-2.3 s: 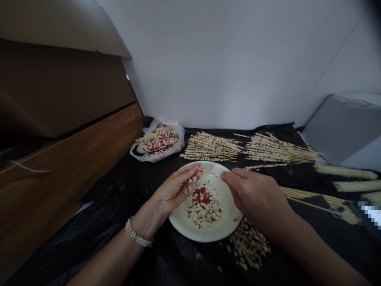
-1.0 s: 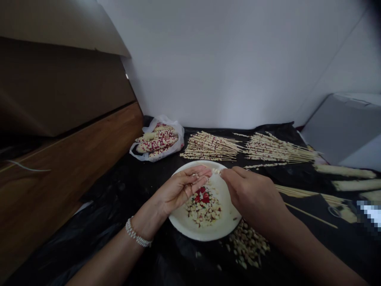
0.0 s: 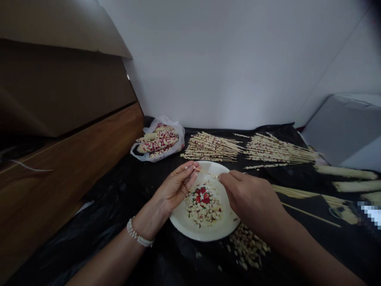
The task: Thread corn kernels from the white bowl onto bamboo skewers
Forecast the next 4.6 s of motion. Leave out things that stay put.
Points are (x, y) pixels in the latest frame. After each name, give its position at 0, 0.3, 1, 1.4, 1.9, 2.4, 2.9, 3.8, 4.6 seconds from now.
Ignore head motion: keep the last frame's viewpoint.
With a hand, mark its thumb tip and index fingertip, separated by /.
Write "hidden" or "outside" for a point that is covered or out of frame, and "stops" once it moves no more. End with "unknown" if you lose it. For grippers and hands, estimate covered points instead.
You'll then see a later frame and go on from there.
left hand: (193, 169)/(192, 162) (192, 167)/(192, 162) (195, 169)/(196, 163) (198, 173)/(198, 166) (193, 168)/(195, 164) (193, 167)/(195, 165) (193, 169)/(194, 165) (196, 171)/(198, 167) (198, 178)/(204, 168)

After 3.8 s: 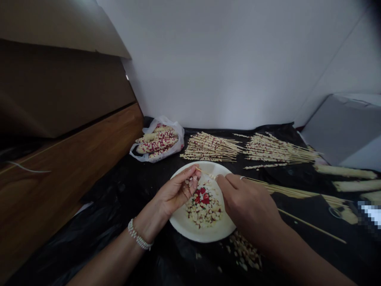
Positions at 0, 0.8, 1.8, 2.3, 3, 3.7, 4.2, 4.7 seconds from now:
left hand: (195, 172)/(197, 168) (197, 179)/(203, 170) (195, 171)/(198, 165) (194, 171)/(195, 165) (193, 173)/(195, 165) (194, 172)/(195, 167) (197, 176)/(199, 171) (201, 178)/(202, 174)
right hand: (227, 188)/(222, 194) (228, 182)/(224, 185) (228, 188)/(225, 192) (228, 188)/(224, 192) (228, 188)/(224, 193) (229, 188)/(224, 193) (232, 190)/(225, 194) (227, 188)/(221, 193)

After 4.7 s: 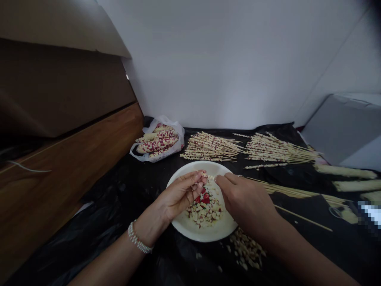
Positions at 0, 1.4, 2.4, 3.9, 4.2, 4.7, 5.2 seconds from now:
bamboo skewer with corn kernels: (279, 207) (283, 206) (278, 212) (278, 215) (280, 213) (284, 200) (276, 210)
handful of corn kernels: (197, 184) (191, 179) stops
left hand: (201, 177)/(202, 173) (195, 173)/(196, 165) (194, 171)/(195, 164) (195, 171)/(196, 165) stops

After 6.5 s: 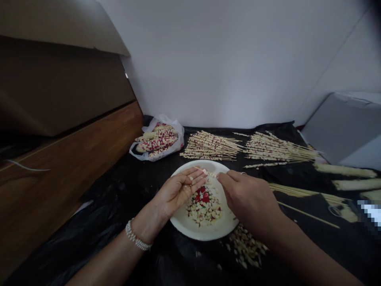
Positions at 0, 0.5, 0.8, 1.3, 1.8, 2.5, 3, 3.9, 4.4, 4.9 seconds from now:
bamboo skewer with corn kernels: (282, 203) (282, 203) (282, 203) (282, 204) (283, 205) (281, 217) (281, 214) stops
left hand: (195, 183)/(199, 167) (197, 176)/(200, 169) (194, 171)/(196, 166) (193, 169)/(196, 162) (194, 169)/(194, 163) (197, 168)/(197, 164) (191, 166)/(196, 163) (193, 169)/(195, 164) stops

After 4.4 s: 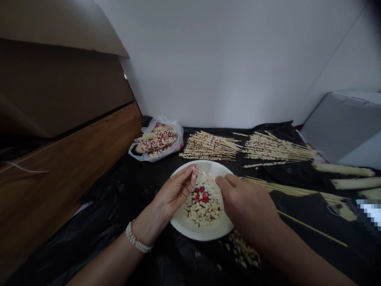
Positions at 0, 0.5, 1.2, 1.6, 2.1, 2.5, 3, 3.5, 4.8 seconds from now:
bamboo skewer with corn kernels: (282, 213) (280, 213) (280, 215) (282, 209) (275, 210) (272, 211) (231, 179) (235, 177) (213, 182)
handful of corn kernels: (193, 173) (194, 173) (194, 173) (193, 173) (197, 175) (200, 175) (183, 165) (187, 167) (209, 192)
left hand: (193, 170)/(193, 165) (193, 171)/(195, 166) (192, 171)/(193, 165) (192, 171)/(193, 166) (195, 173)/(195, 168) (197, 172)/(198, 169) (179, 164)/(181, 160) (182, 167)/(184, 160) (201, 169)/(219, 167)
right hand: (228, 190)/(222, 193) (229, 191)/(221, 194) (229, 192)/(221, 194) (229, 189)/(222, 193) (228, 192)/(219, 194) (226, 188)/(218, 189) (235, 186)/(238, 193) (243, 182)/(252, 197) (227, 188)/(221, 188)

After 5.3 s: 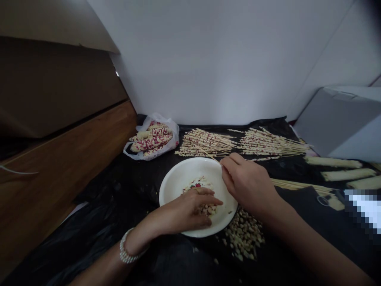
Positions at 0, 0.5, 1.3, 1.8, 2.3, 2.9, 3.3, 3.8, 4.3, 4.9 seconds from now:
bamboo skewer with corn kernels: (218, 162) (221, 163) (269, 190) (267, 190) (267, 193) (267, 201) (269, 202) (266, 204) (268, 202) (268, 201)
handful of corn kernels: hidden (199, 190) (185, 182) (184, 183) (184, 183) (183, 182) (184, 183) (189, 184) (186, 181) (183, 183)
left hand: (211, 224)/(225, 205) (203, 192)/(207, 193) (190, 173)/(192, 169) (189, 174)/(190, 168) (189, 173)/(190, 168) (188, 172)/(189, 168) (189, 174)/(190, 169) (192, 173)/(196, 172) (191, 182)/(193, 171) (188, 174)/(189, 168)
right hand: (226, 168)/(224, 170) (228, 170)/(225, 172) (213, 175)/(213, 181) (218, 178)/(209, 176) (219, 184)/(206, 176) (219, 184)/(207, 178) (218, 186)/(206, 174) (216, 184)/(209, 186) stops

